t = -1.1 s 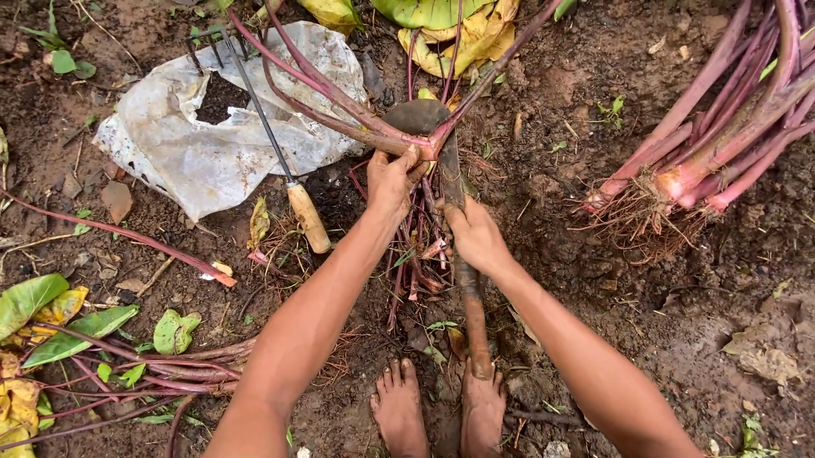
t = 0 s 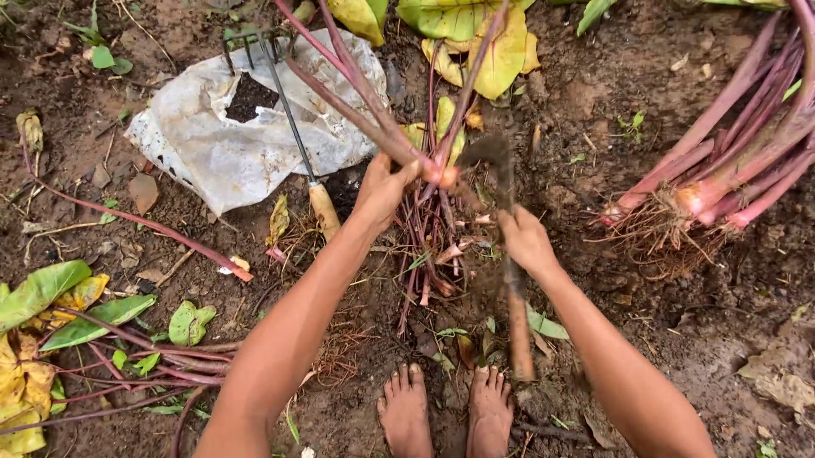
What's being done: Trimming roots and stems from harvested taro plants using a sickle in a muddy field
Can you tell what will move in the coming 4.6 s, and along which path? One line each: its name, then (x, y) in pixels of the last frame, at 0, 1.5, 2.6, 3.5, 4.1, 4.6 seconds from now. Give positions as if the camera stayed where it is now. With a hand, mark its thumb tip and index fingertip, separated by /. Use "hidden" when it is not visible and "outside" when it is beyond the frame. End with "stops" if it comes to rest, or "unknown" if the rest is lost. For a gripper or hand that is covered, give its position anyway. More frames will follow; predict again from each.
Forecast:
sickle with wooden handle: (509, 235) (521, 220) (521, 220) (525, 221) (538, 224) (464, 226)
taro plant with reddish stems: (376, 112) (347, 86) (384, 94) (441, 121) (427, 111) (441, 100)
thin taro stalk with yellow leaf: (474, 74) (455, 167) (454, 126) stops
left hand: (416, 163)/(411, 150) (362, 140)/(361, 124) (391, 128)/(379, 86) (419, 223)/(415, 204) (411, 220)/(406, 202) (423, 190)/(417, 176)
right hand: (494, 209)/(508, 204) (444, 264)/(436, 257) (431, 166)/(428, 158) (519, 216)/(534, 207) (530, 219)/(540, 210) (457, 213)/(452, 190)

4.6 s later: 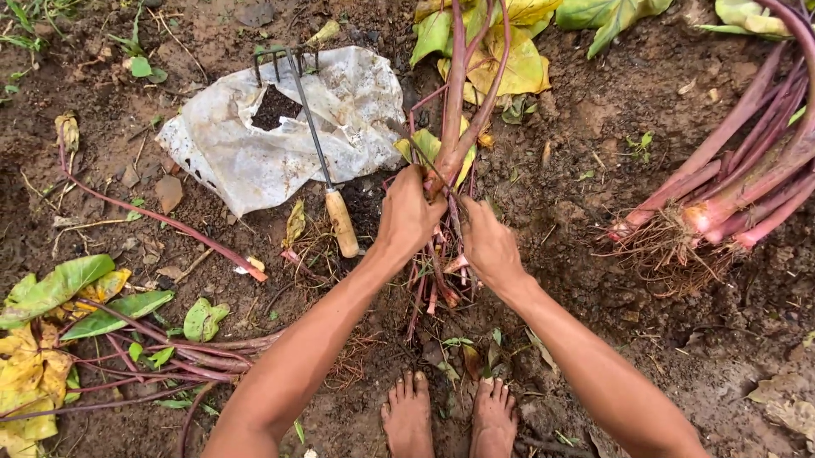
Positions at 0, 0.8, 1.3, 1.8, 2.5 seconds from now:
sickle with wooden handle: (474, 235) (474, 236) (480, 237) (478, 240) (511, 233)
taro plant with reddish stems: (455, 117) (467, 115) (480, 118) (503, 145) (394, 96)
left hand: (435, 201)/(429, 187) (438, 198)/(430, 188) (442, 197)/(439, 201) (430, 194)/(437, 215) (419, 203)/(420, 168)
right hand: (467, 225)/(462, 202) (474, 240)/(468, 207) (480, 236)/(477, 208) (475, 237)/(473, 217) (510, 242)/(511, 205)

